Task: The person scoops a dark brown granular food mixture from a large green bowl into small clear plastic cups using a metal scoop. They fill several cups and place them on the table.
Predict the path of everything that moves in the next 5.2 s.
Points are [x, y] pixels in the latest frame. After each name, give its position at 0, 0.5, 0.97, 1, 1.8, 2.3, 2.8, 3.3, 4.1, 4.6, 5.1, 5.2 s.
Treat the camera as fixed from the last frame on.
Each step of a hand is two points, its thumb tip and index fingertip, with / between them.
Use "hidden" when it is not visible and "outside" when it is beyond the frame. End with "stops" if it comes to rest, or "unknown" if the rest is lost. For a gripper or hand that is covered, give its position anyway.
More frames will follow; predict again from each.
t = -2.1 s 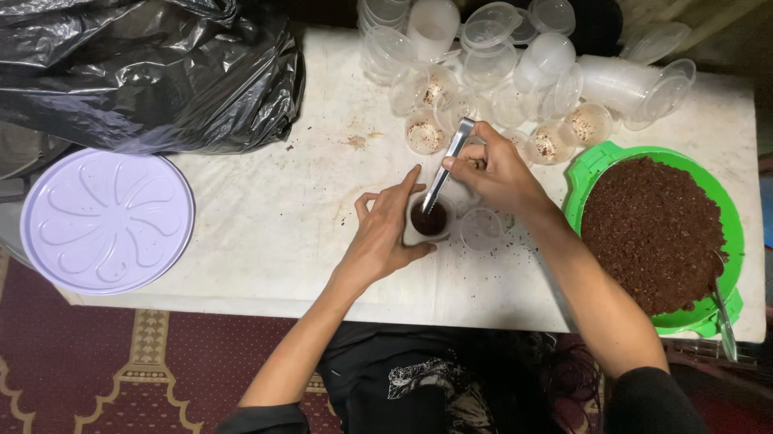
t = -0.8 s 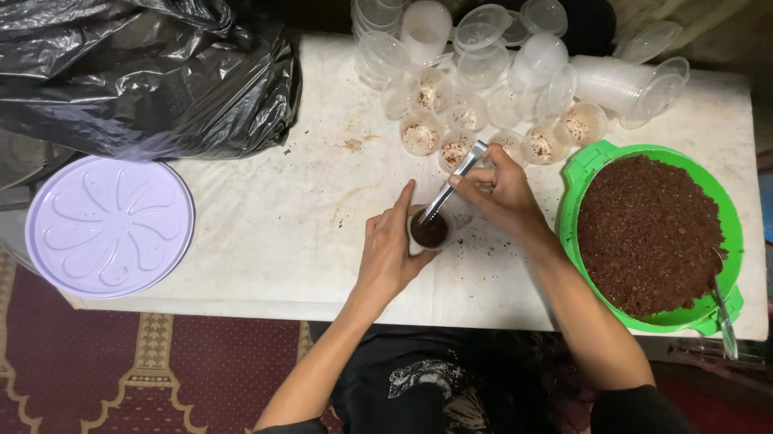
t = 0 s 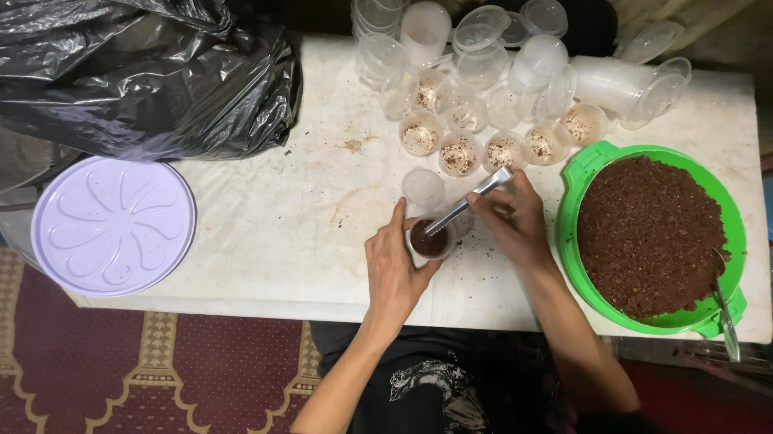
metal tongs: [469, 201] [489, 221] [492, 236] [491, 237] [483, 240] [481, 244] [494, 243] [487, 244] [471, 244] [491, 253] [458, 263] [459, 263]
right hand: [474, 203]/[484, 187] [503, 208]/[523, 201] [500, 230]/[521, 229] [499, 232]/[521, 231] [488, 233]/[512, 241] [485, 239]/[508, 250] [502, 238]/[525, 244] [494, 238]/[516, 241] [476, 239]/[497, 238] [476, 250]/[505, 260] [457, 274]/[449, 274] [462, 281]/[450, 275]

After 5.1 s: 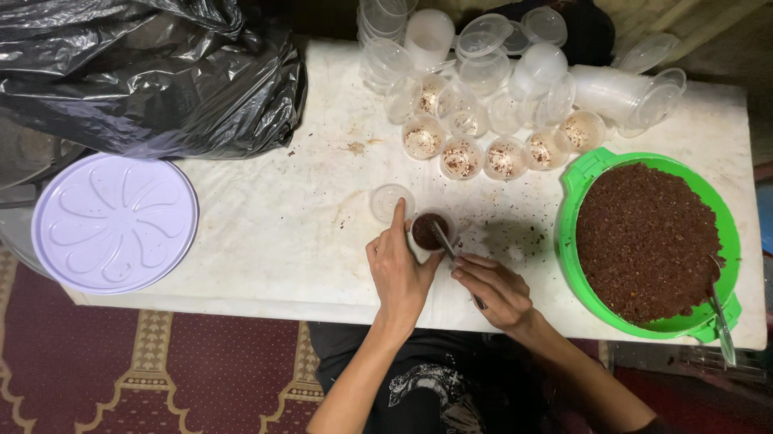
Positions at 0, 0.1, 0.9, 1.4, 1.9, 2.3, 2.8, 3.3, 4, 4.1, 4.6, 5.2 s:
metal tongs: [459, 263] [460, 263] [462, 258] [481, 244] [478, 257] [471, 265] [475, 266] [469, 255] [464, 253] [463, 253] [465, 252] [469, 251]
right hand: [458, 273]/[450, 273] [463, 280]/[451, 274] [462, 264]/[457, 264] [483, 242]/[500, 250] [466, 263]/[495, 269] [468, 272]/[476, 268] [476, 280]/[473, 258] [471, 268]/[469, 254] [465, 260]/[461, 252] stops

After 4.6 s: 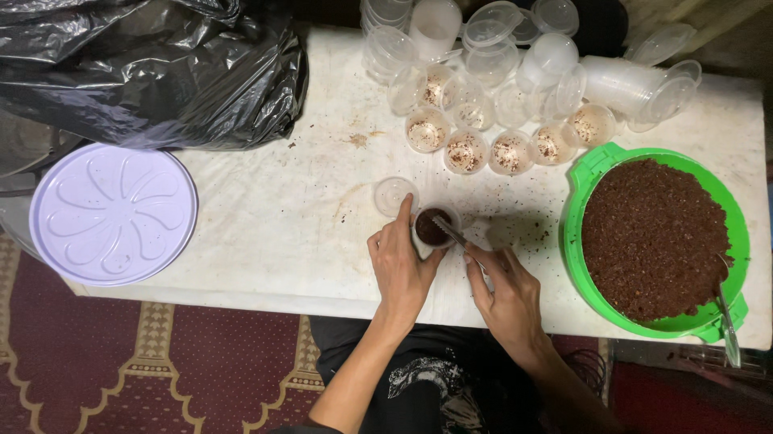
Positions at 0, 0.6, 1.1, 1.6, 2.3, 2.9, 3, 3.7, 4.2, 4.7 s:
metal tongs: [469, 248] [473, 248] [469, 248] [473, 247] [497, 250] [532, 251] [539, 257] [572, 264] [665, 278] [654, 255]
small clear plastic cup with hinged lid and brown mixture: [436, 227] [436, 227] [435, 227] [435, 227] [445, 232] [465, 230] [469, 232] [504, 232] [537, 230] [544, 228]
left hand: [446, 244]/[408, 196] [444, 244]/[408, 196] [445, 243]/[409, 197] [446, 244]/[408, 196] [450, 253]/[417, 190] [474, 251]/[444, 175] [474, 253]/[447, 178] [510, 254]/[485, 181] [539, 255]/[521, 180] [545, 254]/[530, 179]
right hand: [469, 257]/[466, 248] [472, 255]/[468, 248] [465, 254]/[463, 249] [476, 256]/[474, 249] [504, 262]/[497, 246] [536, 263]/[546, 251] [534, 264]/[534, 255] [577, 273]/[576, 262] [664, 282]/[677, 280] [643, 267]/[660, 258]

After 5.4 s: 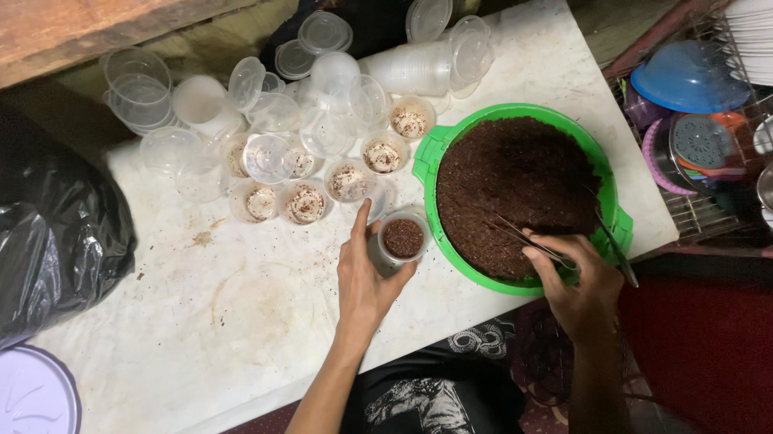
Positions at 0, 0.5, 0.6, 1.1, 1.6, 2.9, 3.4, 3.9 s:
metal tongs: [533, 242] [529, 230] [534, 231] [528, 233] [554, 226] [489, 252] [492, 249] [535, 237]
small clear plastic cup with hinged lid and brown mixture: [401, 239] [407, 239] [409, 241] [412, 241] [418, 236] [417, 239] [411, 241] [409, 239]
left hand: [415, 261]/[366, 203] [420, 264]/[373, 199] [421, 264]/[377, 199] [423, 263]/[381, 199] [428, 260]/[387, 197] [433, 258]/[388, 192] [426, 259]/[381, 202] [424, 259]/[377, 203]
right hand: [529, 250]/[531, 239] [521, 237]/[527, 223] [534, 239]/[540, 224] [519, 235]/[526, 227] [563, 227]/[570, 224] [488, 257]/[500, 251] [500, 250]/[510, 246] [541, 243]/[558, 238]

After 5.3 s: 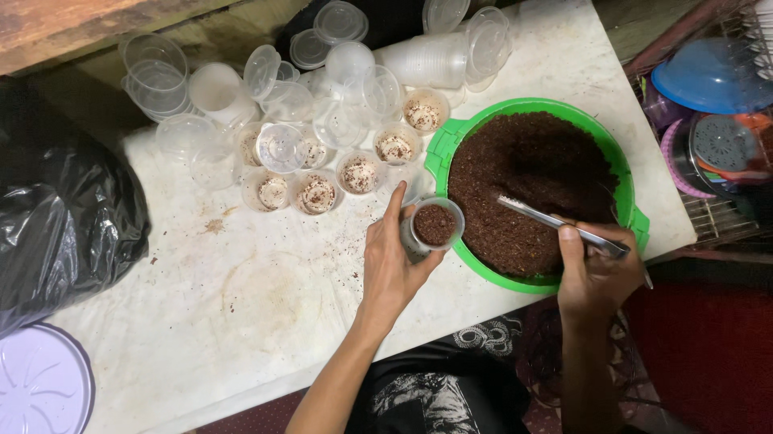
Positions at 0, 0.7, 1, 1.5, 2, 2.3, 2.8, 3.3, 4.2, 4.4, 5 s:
metal tongs: [563, 225] [495, 261] [509, 265] [499, 255] [527, 242] [534, 232] [531, 231] [555, 228] [558, 227] [559, 225] [500, 253]
left hand: [446, 247]/[402, 187] [445, 248]/[398, 183] [444, 249]/[398, 184] [442, 253]/[396, 188] [440, 252]/[397, 188] [435, 248]/[390, 186] [441, 249]/[397, 185] [443, 251]/[400, 189] [447, 250]/[400, 189] [448, 251]/[403, 189] [432, 263]/[402, 191]
right hand: [568, 227]/[580, 230] [488, 265]/[502, 267] [501, 267]/[516, 269] [508, 256]/[524, 254] [538, 244]/[554, 244] [535, 233]/[552, 238] [525, 227]/[537, 237] [559, 225]/[575, 231] [566, 226]/[582, 232] [568, 227]/[584, 231] [499, 258]/[517, 252]

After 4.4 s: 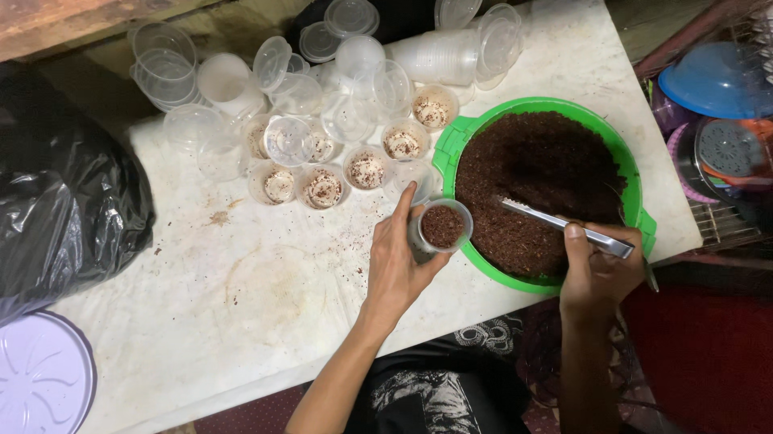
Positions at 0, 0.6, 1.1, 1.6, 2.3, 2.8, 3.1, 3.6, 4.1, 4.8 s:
metal tongs: [566, 225] [508, 252] [503, 246] [430, 251] [368, 257] [356, 255] [356, 251] [361, 250] [358, 255] [360, 258]
small clear plastic cup with hinged lid and brown mixture: [441, 228] [434, 237] [413, 245] [357, 268] [316, 286] [303, 287] stops
left hand: [454, 249]/[411, 186] [439, 260]/[410, 188] [425, 268]/[385, 197] [373, 288]/[320, 227] [331, 305]/[274, 253] [320, 302]/[262, 256] stops
right hand: [576, 228]/[592, 232] [507, 257]/[526, 251] [518, 245]/[531, 240] [435, 244]/[446, 238] [374, 251]/[379, 241] [364, 247]/[369, 239] [362, 243]/[369, 236] [368, 240]/[373, 231] [364, 245]/[367, 236] [368, 246]/[370, 237]

